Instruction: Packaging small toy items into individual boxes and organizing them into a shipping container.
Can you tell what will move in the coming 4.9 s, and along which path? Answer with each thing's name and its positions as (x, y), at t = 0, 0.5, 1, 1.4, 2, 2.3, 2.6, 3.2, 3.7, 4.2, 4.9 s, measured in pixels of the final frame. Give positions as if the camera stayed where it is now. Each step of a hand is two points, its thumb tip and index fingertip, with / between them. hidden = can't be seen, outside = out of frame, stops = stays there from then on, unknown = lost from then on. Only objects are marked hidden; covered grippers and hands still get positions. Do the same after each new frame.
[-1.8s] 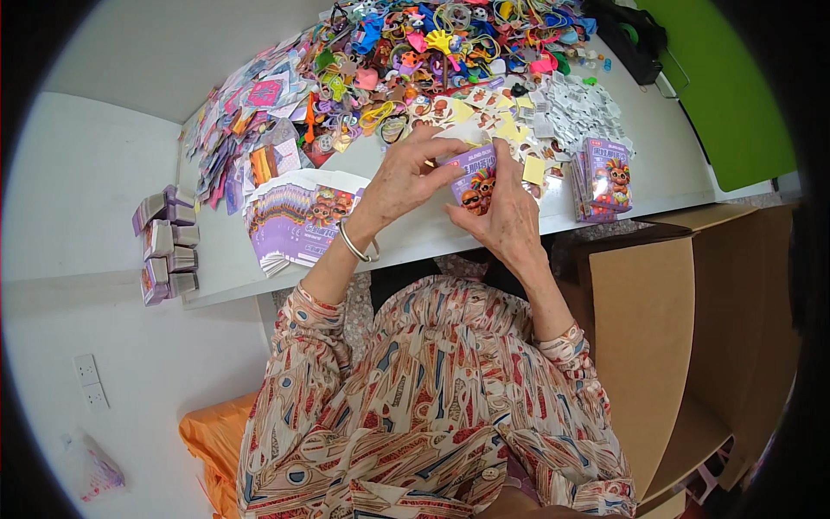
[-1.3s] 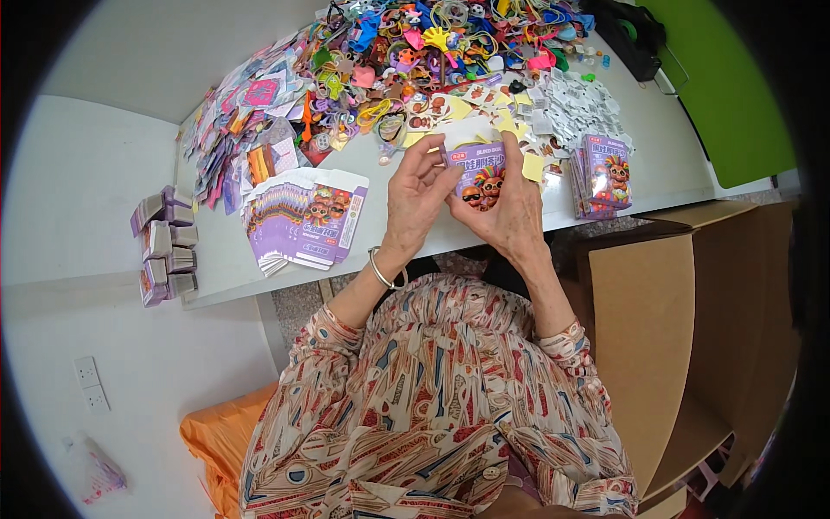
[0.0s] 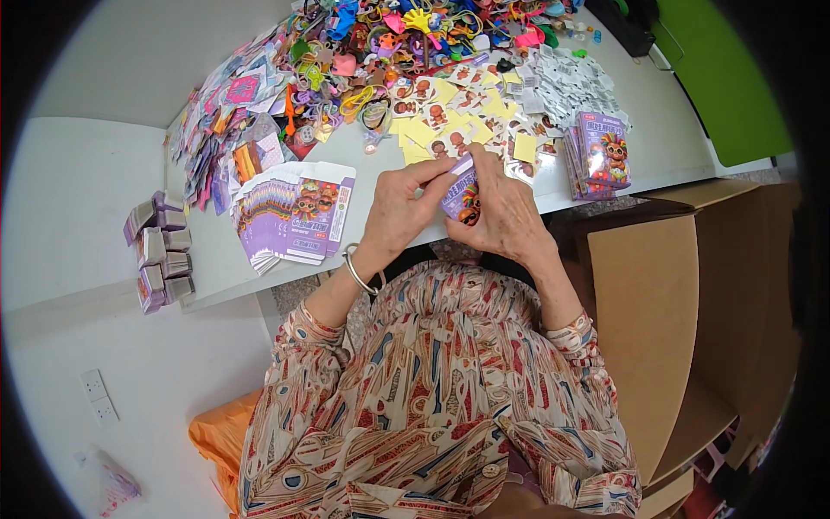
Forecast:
purple toy box: (463, 193) (461, 195) (464, 198) (471, 188) (595, 129) (594, 141) (598, 142) (613, 148) stops
left hand: (453, 179)/(455, 163) (439, 188)/(443, 168) (447, 193)/(450, 167) (445, 187)/(448, 175) (465, 180)/(454, 137) (475, 196)/(476, 166) (561, 177)/(558, 166) (579, 184)/(569, 138) (521, 196)/(522, 172) (519, 276)/(517, 274) (497, 279)/(496, 265)
right hand: (457, 215)/(475, 144) (457, 221)/(472, 145) (453, 220)/(467, 151) (463, 209)/(484, 146) (576, 140)/(629, 112) (574, 139)/(623, 128) (584, 125)/(617, 132) (689, 409)/(734, 375) (683, 300)/(688, 308) (649, 291)/(659, 271) (650, 271)/(662, 273)

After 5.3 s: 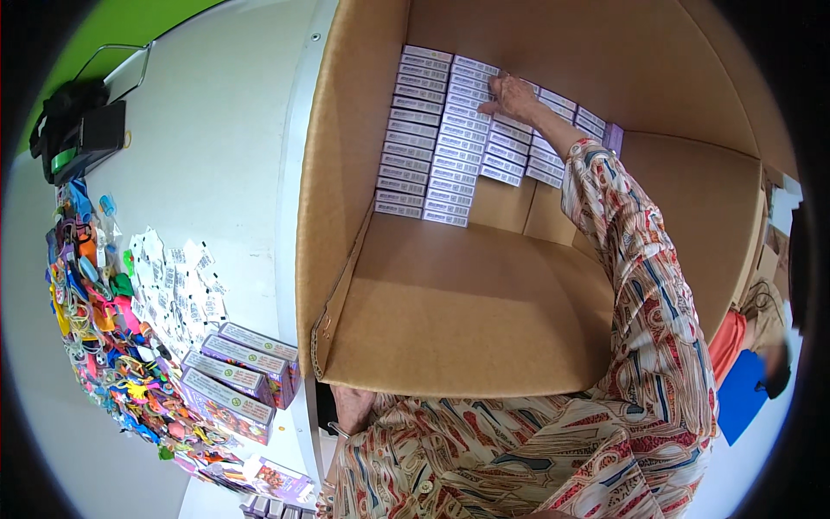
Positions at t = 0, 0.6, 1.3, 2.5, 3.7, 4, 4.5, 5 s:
right hand: (481, 112)/(498, 89) (481, 110)/(495, 86) (476, 122)/(488, 109) (473, 137)/(482, 122) (470, 147)/(478, 128) (468, 158)/(479, 139) (464, 155)/(471, 146) (463, 168)/(470, 152)

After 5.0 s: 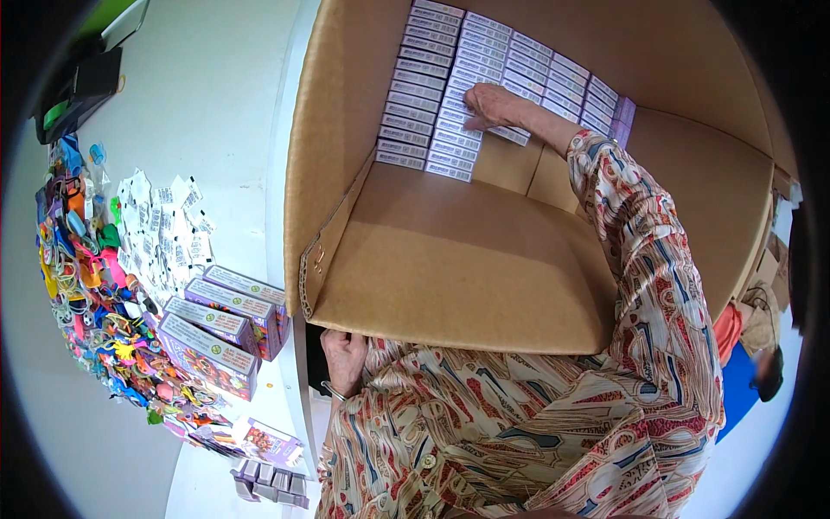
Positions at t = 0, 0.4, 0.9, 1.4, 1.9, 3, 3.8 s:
left hand: (360, 320)/(358, 320) (359, 320)/(358, 319) (361, 319)/(361, 319) (362, 321)/(363, 323) (368, 321)/(364, 309) (258, 399)/(254, 380) (353, 354)/(346, 340)
right hand: (469, 124)/(476, 109) (468, 134)/(478, 114) (468, 136)/(477, 124) (470, 157)/(478, 134) (479, 148)/(484, 126) (283, 30)/outside (545, 97)/(555, 94)

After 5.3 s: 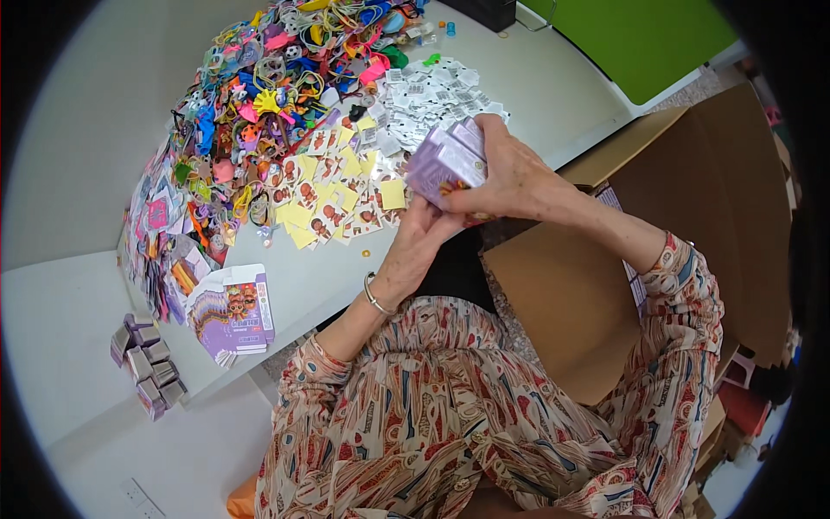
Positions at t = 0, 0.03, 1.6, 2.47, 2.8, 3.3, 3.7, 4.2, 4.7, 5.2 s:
purple toy box: (441, 174) (446, 175) (467, 201) (646, 243) (575, 301) (561, 294) (561, 293) (562, 289) (560, 294) hidden
stack of purple toy boxes: (463, 149) (466, 149) (471, 175) (650, 228) (581, 289) (571, 282) (570, 281) (570, 279) (569, 283) hidden
left hand: (454, 211)/(444, 171) (457, 213)/(445, 173) (490, 204)/(455, 142) (491, 252)/(473, 194) (492, 258)/(475, 211) (485, 258)/(471, 242) (479, 269)/(461, 255) (485, 282)/(476, 262) (481, 289)/(475, 264) (500, 297)/(495, 246)
right hand: (454, 204)/(479, 131) (460, 205)/(478, 130) (491, 227)/(472, 135) (647, 259)/(654, 230) (573, 315)/(590, 288) (559, 306)/(585, 278) (560, 301)/(582, 271) (554, 302)/(576, 262) (559, 308)/(583, 271) (564, 296)/(583, 269)

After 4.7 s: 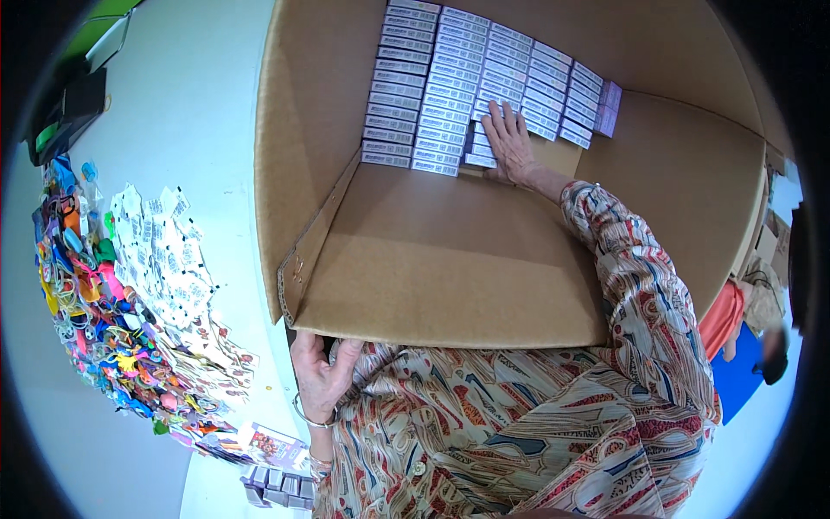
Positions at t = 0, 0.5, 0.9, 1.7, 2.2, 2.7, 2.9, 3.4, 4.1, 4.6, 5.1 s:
purple toy box: (276, 448) (276, 448) (276, 448) (268, 431) (235, 414) (257, 395) (267, 404) (294, 422) (302, 416) (308, 410) (313, 412)
left hand: (357, 336)/(334, 312) (373, 345)/(326, 297) (321, 430)/(274, 418) (281, 430)/(267, 446) (271, 428)/(260, 428) (264, 433)/(239, 432) (268, 416)/(249, 406) (298, 442)/(251, 415) (275, 431)/(267, 413) (279, 423)/(268, 408) (284, 420)/(284, 410)
right hand: (493, 173)/(486, 118) (489, 155)/(484, 116) (446, 110)/(440, 71) (293, 431)/(233, 413) (261, 440)/(237, 402) (275, 416)/(247, 385) (281, 419)/(252, 397) (298, 428)/(282, 411) (291, 416)/(284, 401) (290, 406)/(287, 393) (299, 410)/(288, 394)

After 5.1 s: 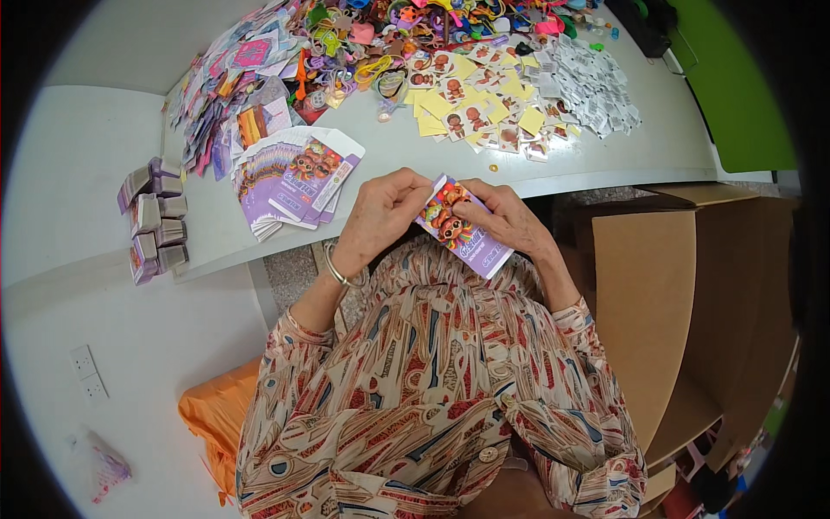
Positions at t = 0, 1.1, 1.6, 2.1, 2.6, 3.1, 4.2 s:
purple toy box: (463, 227) (470, 221) (526, 166) (554, 115) stops
purple toy box: (313, 176) (313, 176) (313, 176) (325, 165) (351, 188) (403, 168) (405, 182)
left hand: (426, 192)/(429, 191) (433, 201)/(437, 181) (409, 180)/(378, 141) (334, 183)/(299, 148) (343, 174)/(328, 155) (385, 158)/(379, 149) (405, 187)/(407, 178)
right hand: (455, 209)/(447, 193) (471, 187)/(457, 176) (541, 126)/(540, 107) (435, 171)/(454, 139) (368, 205)/(378, 184) (374, 194)/(418, 141) (412, 211)/(426, 144)

